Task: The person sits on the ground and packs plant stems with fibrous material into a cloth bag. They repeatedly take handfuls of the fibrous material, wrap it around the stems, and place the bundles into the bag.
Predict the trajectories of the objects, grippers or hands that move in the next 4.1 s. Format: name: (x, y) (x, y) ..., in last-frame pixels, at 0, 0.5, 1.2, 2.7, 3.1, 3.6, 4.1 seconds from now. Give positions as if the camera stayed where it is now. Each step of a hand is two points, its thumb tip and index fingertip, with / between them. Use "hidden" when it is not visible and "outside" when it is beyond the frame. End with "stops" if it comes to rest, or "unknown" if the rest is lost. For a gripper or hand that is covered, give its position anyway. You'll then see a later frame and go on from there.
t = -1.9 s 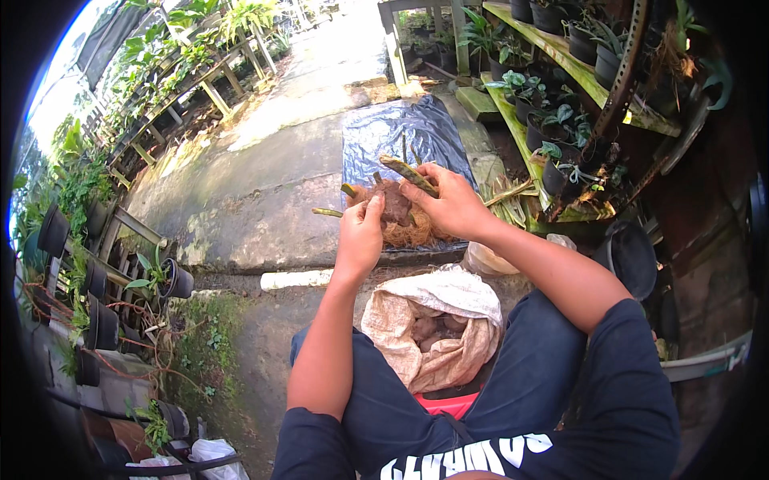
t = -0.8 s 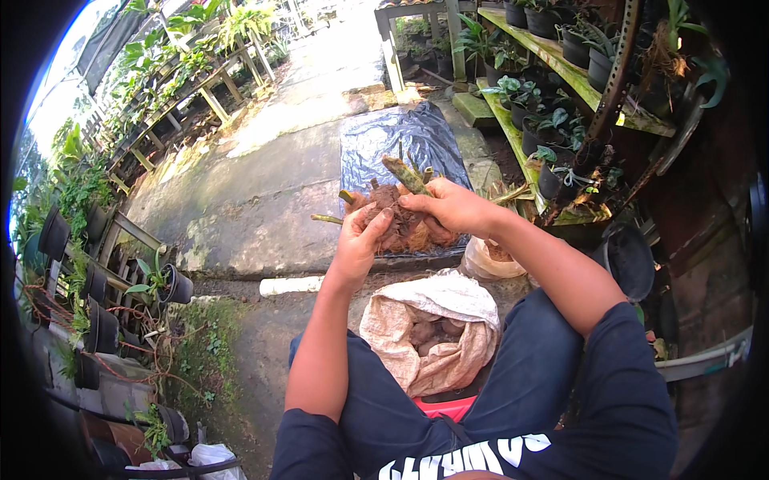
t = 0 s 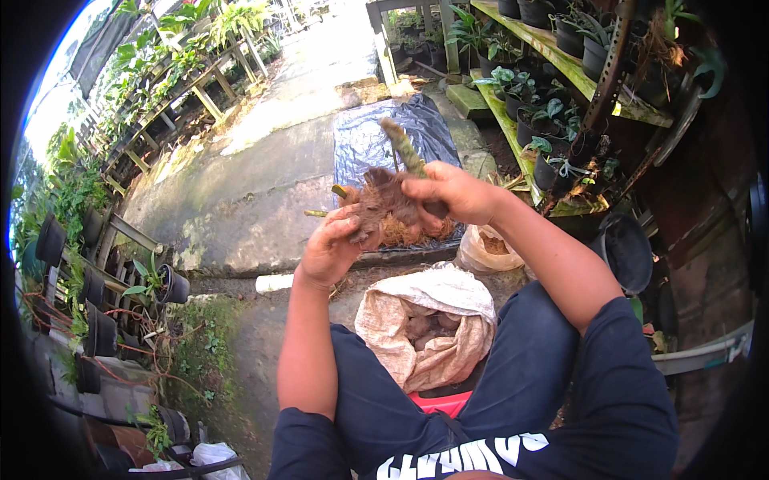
green stem cutting: (407, 154) (398, 238) (408, 177) (398, 202) (384, 176) (390, 180) (393, 171)
brown soil clump: (377, 198) (319, 192) (350, 193) hidden hidden hidden hidden
left hand: (346, 218)/(370, 205) (312, 192)/(330, 177) (364, 189)/(366, 186) (382, 210)/(396, 233) (372, 196)/(385, 222) (380, 198)/(389, 216) (369, 195)/(381, 222)
right hand: (402, 180)/(396, 208) (423, 270)/(428, 249) (406, 214)/(420, 215) (382, 242)/(385, 242) (374, 203)/(388, 228) (371, 204)/(395, 222) (372, 192)/(392, 216)

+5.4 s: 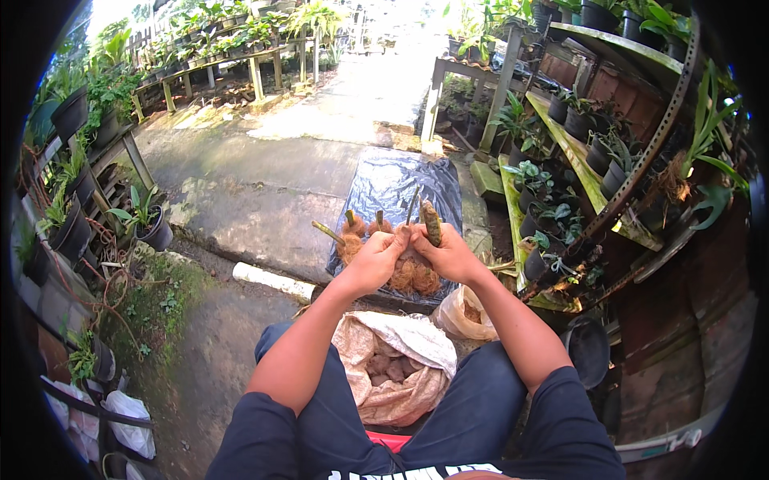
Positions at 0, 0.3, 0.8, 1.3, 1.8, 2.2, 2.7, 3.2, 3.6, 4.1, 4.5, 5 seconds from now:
green stem cutting: (433, 226) (434, 219) (426, 226) (427, 224) (430, 223) (430, 226) (429, 229) (421, 230) (447, 201) (436, 207) (431, 199) (419, 199)
left hand: (408, 233)/(410, 259) (402, 232)/(407, 259) (401, 225)/(410, 252) (397, 219)/(411, 244) (396, 219)/(413, 243) (397, 223)/(411, 246) (401, 231)/(404, 251) (409, 236)/(412, 258) (415, 251)/(409, 264) (411, 247)/(411, 256) (429, 267)/(418, 253) (424, 259)/(413, 256)
right hand: (407, 237)/(415, 253) (405, 240)/(416, 253) (401, 242)/(409, 258) (402, 237)/(412, 256) (400, 237)/(409, 254) (403, 232)/(397, 250) (401, 243)/(404, 259) (401, 246)/(405, 258) (424, 209)/(422, 222) (420, 213)/(404, 222) (425, 210)/(399, 219) (412, 217)/(391, 214)

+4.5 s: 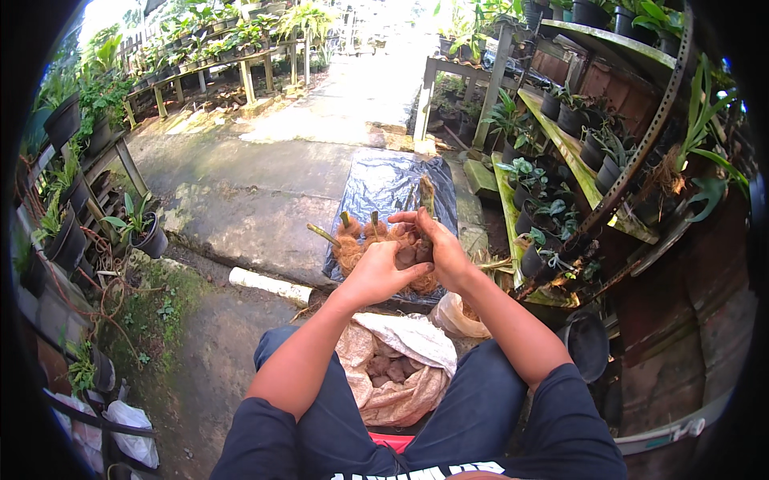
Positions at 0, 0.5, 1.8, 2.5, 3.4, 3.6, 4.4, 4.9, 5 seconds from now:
green stem cutting: (427, 199) (414, 199) (437, 197) (425, 209) (414, 212) (414, 213) (422, 219) (421, 208) (416, 213)
brown soil clump: (412, 253) (404, 250) (387, 229) (384, 238) (386, 240) (386, 240) (379, 230) (393, 238) (394, 241)
left hand: (427, 267)/(415, 253) (421, 259)/(410, 257) (410, 253)/(407, 216) (412, 249)/(397, 237) (405, 250)/(388, 237) (400, 246)/(385, 249) (391, 221)/(405, 210) (418, 252)/(405, 209) (423, 262)/(410, 211)
right hand: (421, 210)/(395, 220) (408, 218)/(387, 215) (408, 218)/(394, 245) (397, 232)/(395, 253) (398, 233)/(388, 242) (399, 227)/(390, 246) (399, 228)/(391, 249) (406, 222)/(392, 230) (406, 225)/(391, 230)

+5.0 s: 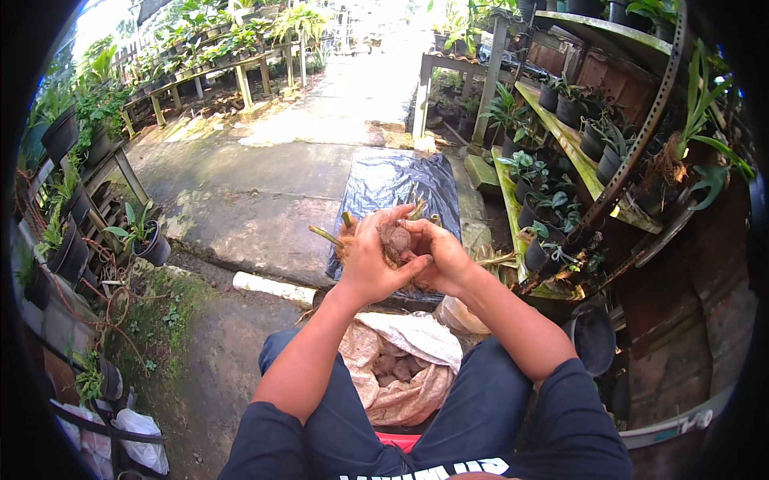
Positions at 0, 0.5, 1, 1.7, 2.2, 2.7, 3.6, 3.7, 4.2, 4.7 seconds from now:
green stem cutting: (416, 211) (433, 223) (383, 241) (376, 244) (386, 257) (380, 250) (385, 252) (384, 254) (383, 242) hidden
brown soil clump: (395, 240) (389, 256) (348, 226) (346, 226) (354, 235) (346, 224) (357, 230) (357, 232) (353, 233) (385, 246)
left hand: (425, 260)/(409, 209) (421, 265)/(416, 227) (372, 208)/(391, 223) (353, 203)/(372, 192) (348, 204)/(364, 228) (358, 200)/(366, 208) (341, 193)/(359, 214) (345, 196)/(357, 221) (380, 217)/(375, 239) (402, 243)/(399, 228)
right hand: (406, 223)/(392, 229) (399, 236)/(385, 239) (381, 263)/(396, 246) (378, 257)/(374, 247) (377, 265)/(375, 256) (377, 263)/(381, 260) (380, 262)/(384, 245) (378, 265)/(381, 246) (386, 257)/(385, 258) (400, 215)/(383, 240)

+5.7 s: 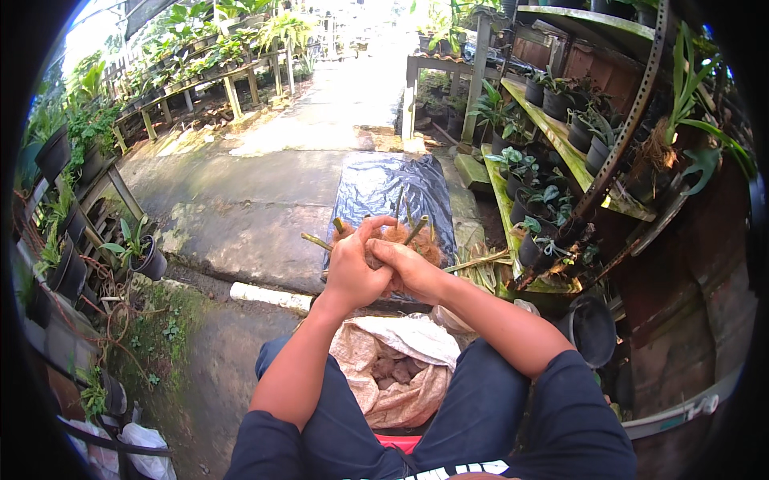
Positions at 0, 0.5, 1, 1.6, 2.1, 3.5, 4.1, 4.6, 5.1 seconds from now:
green stem cutting: hidden hidden hidden hidden hidden (378, 259) (373, 204) (379, 212) (373, 207)
brown soil clump: (374, 257) (372, 267) (375, 263) (378, 257) (356, 246) (367, 264) hidden hidden hidden
left hand: (387, 258)/(391, 224) (387, 270)/(398, 234) (390, 259)/(397, 229) (388, 253)/(396, 235) (374, 230)/(376, 240) (380, 266)/(372, 254) (342, 217)/(348, 234) (351, 222)/(354, 232) (345, 219)/(346, 234)
right hand: (374, 244)/(356, 250) (372, 253)/(355, 258) (368, 254)/(360, 258) (380, 237)/(363, 251) (375, 244)/(372, 265) (388, 265)/(384, 252) (395, 226)/(406, 192) (387, 267)/(389, 254) (374, 344)/(381, 344)

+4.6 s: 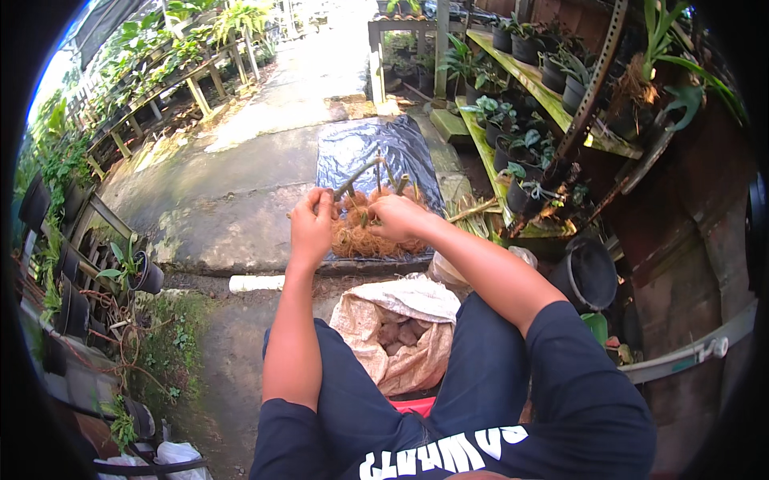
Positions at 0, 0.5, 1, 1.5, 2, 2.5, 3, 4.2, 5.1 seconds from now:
green stem cutting: (354, 178) (348, 174) (365, 195) (356, 200) (340, 185) (350, 199) (384, 193) (379, 185) (414, 221)
brown soil clump: hidden hidden hidden hidden hidden (379, 231) (375, 221) (370, 217) (379, 239)
left hand: (328, 192)/(333, 202) (322, 191)/(325, 205) (337, 201)/(340, 202) (329, 197)/(326, 201) (316, 194)/(313, 198) (363, 208)/(347, 218) (393, 225)/(369, 207) (384, 217)/(363, 206) (375, 229)/(383, 229)
right hand: (373, 232)/(373, 219) (375, 311)/(382, 310) (374, 343)/(379, 322) (382, 332)/(383, 324) (376, 316)/(386, 312) (396, 214)/(382, 216) (393, 202)/(386, 207) (379, 212)/(376, 218) (375, 256)/(369, 251)

